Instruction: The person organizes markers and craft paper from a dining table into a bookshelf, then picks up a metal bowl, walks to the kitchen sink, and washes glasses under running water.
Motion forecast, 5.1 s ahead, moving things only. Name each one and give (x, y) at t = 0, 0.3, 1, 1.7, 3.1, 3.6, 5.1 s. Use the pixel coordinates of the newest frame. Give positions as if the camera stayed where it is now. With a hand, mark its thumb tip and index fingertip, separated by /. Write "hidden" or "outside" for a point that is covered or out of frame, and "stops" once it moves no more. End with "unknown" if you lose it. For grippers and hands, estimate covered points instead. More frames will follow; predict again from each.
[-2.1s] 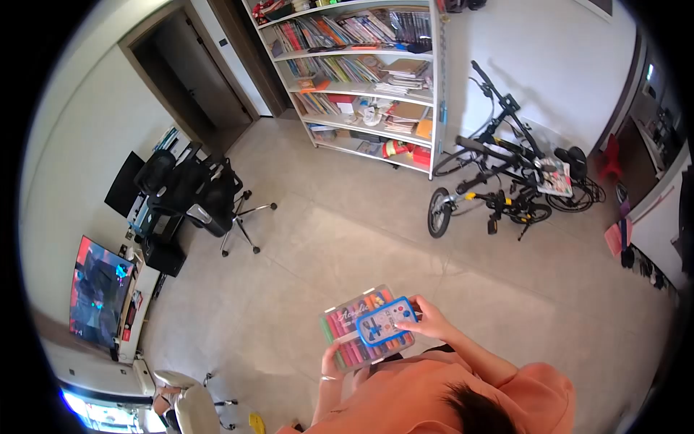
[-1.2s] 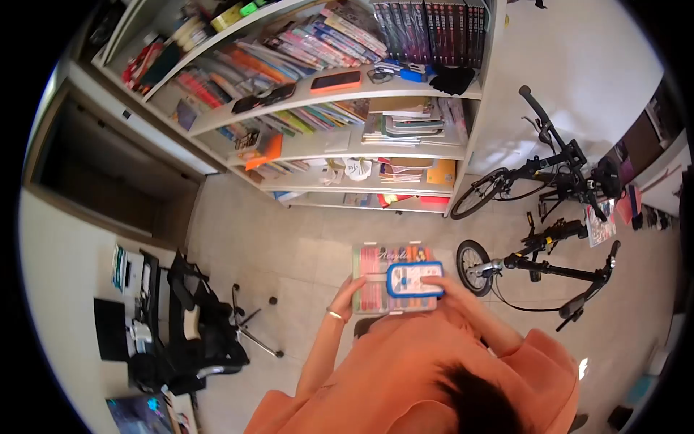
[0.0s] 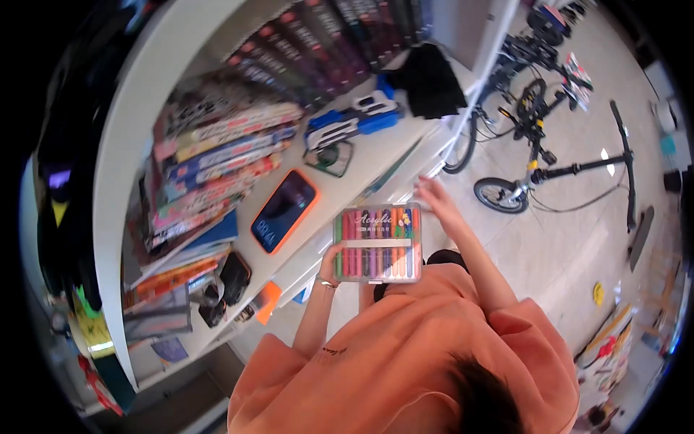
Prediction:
clear case of acrylic markers: (376, 244) (448, 228) (458, 228) (453, 210) (436, 129) (431, 136) (436, 129)
small blue-rimmed box: hidden hidden (420, 132) (420, 132) (420, 132) (420, 132) (343, 141)
left hand: (341, 243)/(355, 238) (421, 209)/(423, 203) (424, 138)/(404, 136) (399, 117)/(395, 109) (387, 134)/(383, 102) (382, 117)/(382, 93) (310, 116)/(308, 113)
right hand: (421, 191)/(421, 179) (480, 230)/(477, 215) (486, 225)/(483, 210) (480, 211)/(481, 196) (438, 155)/(457, 135) (437, 161)/(454, 140) (440, 153)/(458, 133)

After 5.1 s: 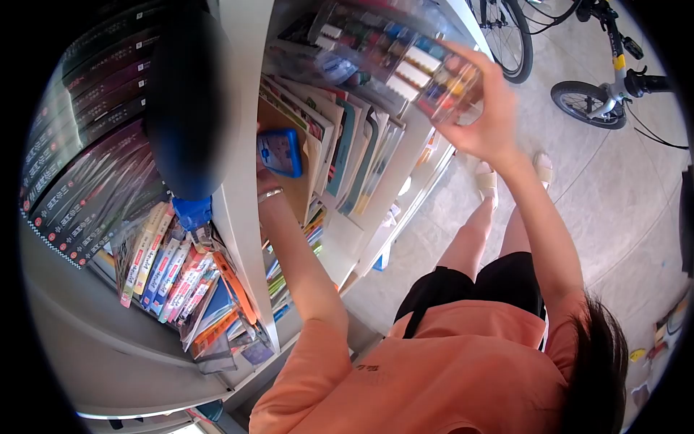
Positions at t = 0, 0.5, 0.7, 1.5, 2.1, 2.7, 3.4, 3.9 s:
clear case of acrylic markers: (399, 62) (405, 52) (412, 56) (362, 85) (311, 48) (330, 55) stops
left hand: (226, 145)/(233, 132) (288, 70)/(292, 63) (316, 64)/(339, 58) (242, 5)/(295, 19) (285, 16)/(270, 24) (316, 52)/(249, 54) (358, 92)/(301, 78) (601, 313)/(638, 269)
right hand: (435, 109)/(449, 51) (444, 102)/(460, 43) (453, 104)/(472, 48) (409, 116)/(396, 58) (318, 73)/(312, 25) (385, 86)/(392, 46) (438, 67)/(444, 22) (592, 303)/(595, 292)

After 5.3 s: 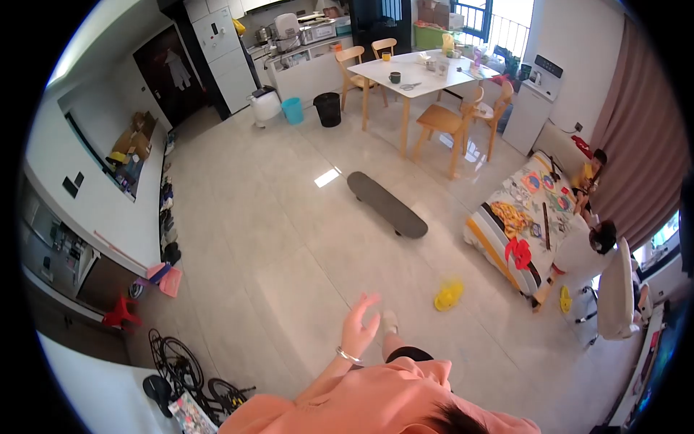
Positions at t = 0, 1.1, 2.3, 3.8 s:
stainless steel bowl: (432, 66) (432, 66) (432, 66) (367, 48)
left hand: (377, 318)/(378, 301) (290, 100)/(292, 96) (340, 54)/(342, 52) (318, 60)/(318, 58)
right hand: (455, 406)/(456, 404) (377, 209)/(380, 213) (385, 52)/(385, 54) (371, 50)/(370, 51)

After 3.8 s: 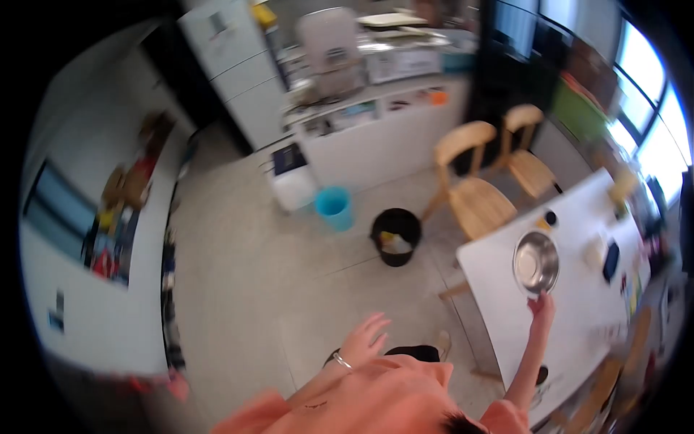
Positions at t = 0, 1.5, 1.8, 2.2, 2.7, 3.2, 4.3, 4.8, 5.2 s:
stainless steel bowl: (536, 263) (186, 175) (187, 152) (203, 119) (247, 84) (297, 63) (407, 43) (446, 34) (461, 43)
left hand: (383, 336)/(387, 320) (174, 185)/(178, 189) (176, 160)/(179, 163) (189, 130)/(191, 131) (231, 84)/(232, 86) (287, 58)/(288, 59) (391, 29)/(392, 30) (413, 28)/(414, 29) (425, 25)/(426, 27)
right hand: (543, 291)/(539, 292) (195, 163)/(196, 166) (195, 142)/(197, 144) (209, 110)/(210, 113) (250, 82)/(249, 84) (296, 64)/(294, 65) (405, 43)/(404, 44) (447, 32)/(445, 34) (465, 40)/(464, 42)

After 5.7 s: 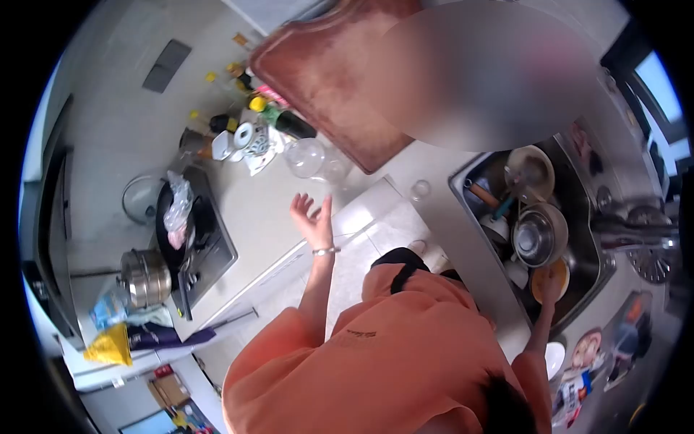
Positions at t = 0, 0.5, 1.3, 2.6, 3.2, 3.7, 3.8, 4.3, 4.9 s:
clear plastic bottle body: (323, 164) (310, 163) (526, 277) (546, 244) (557, 209) (555, 215) (547, 218) (517, 210) (509, 164)
clear plastic bottle top: (304, 157) (304, 156) (554, 294) (623, 282) (615, 274) (579, 278) (578, 276) (556, 243) (541, 208)
chrome faucet handle: (613, 261) (613, 261) (613, 261) (632, 258) (625, 253) stops
left hand: (328, 198)/(301, 195) (332, 162)/(286, 162) (516, 297)/(549, 244) (565, 258)/(570, 212) (582, 216)/(580, 184) (566, 235)/(580, 200) (566, 232)/(576, 199) (561, 224)/(543, 200) (533, 207)/(552, 177)
right hand: (545, 267)/(546, 269) (484, 241)/(489, 235) (525, 301)/(568, 275) (599, 289)/(640, 250) (606, 273)/(622, 254) (580, 275)/(582, 263) (580, 272)/(582, 262) (574, 238)/(559, 230) (558, 206)/(534, 194)

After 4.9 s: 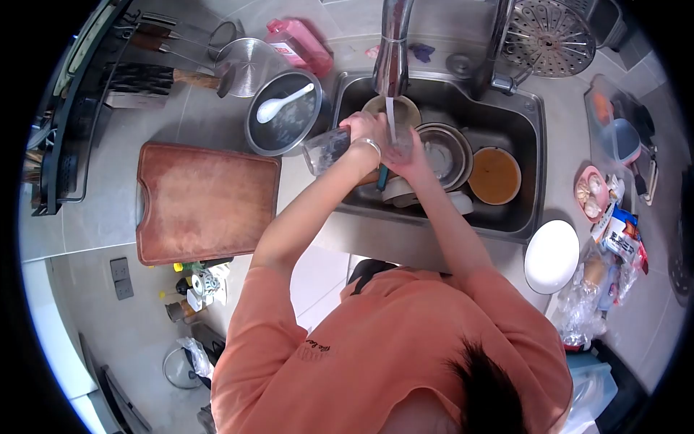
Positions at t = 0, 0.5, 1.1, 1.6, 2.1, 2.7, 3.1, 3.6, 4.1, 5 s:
clear plastic bottle body: (334, 150) (322, 162) (322, 174) (334, 172) (366, 163) (386, 135) (398, 134) (397, 143) (402, 164) (388, 120)
clear plastic bottle top: (397, 145) (386, 145) (382, 145) (387, 137) (394, 134) (442, 119) (471, 142) (476, 146) (460, 142) (520, 91)
left hand: (379, 156)/(370, 117) (367, 165)/(360, 128) (363, 176)/(349, 136) (374, 176)/(359, 141) (393, 163)/(376, 125) (413, 144)/(390, 106) (410, 129)/(384, 97) (411, 138)/(387, 111) (391, 121)/(414, 138) (403, 142)/(373, 97)
right hand: (411, 126)/(389, 139) (402, 132)/(383, 132) (377, 132)/(390, 126) (375, 147)/(388, 122) (388, 144)/(387, 118) (424, 121)/(453, 101) (457, 141)/(485, 128) (461, 144)/(492, 133) (456, 132)/(471, 126) (520, 78)/(530, 76)

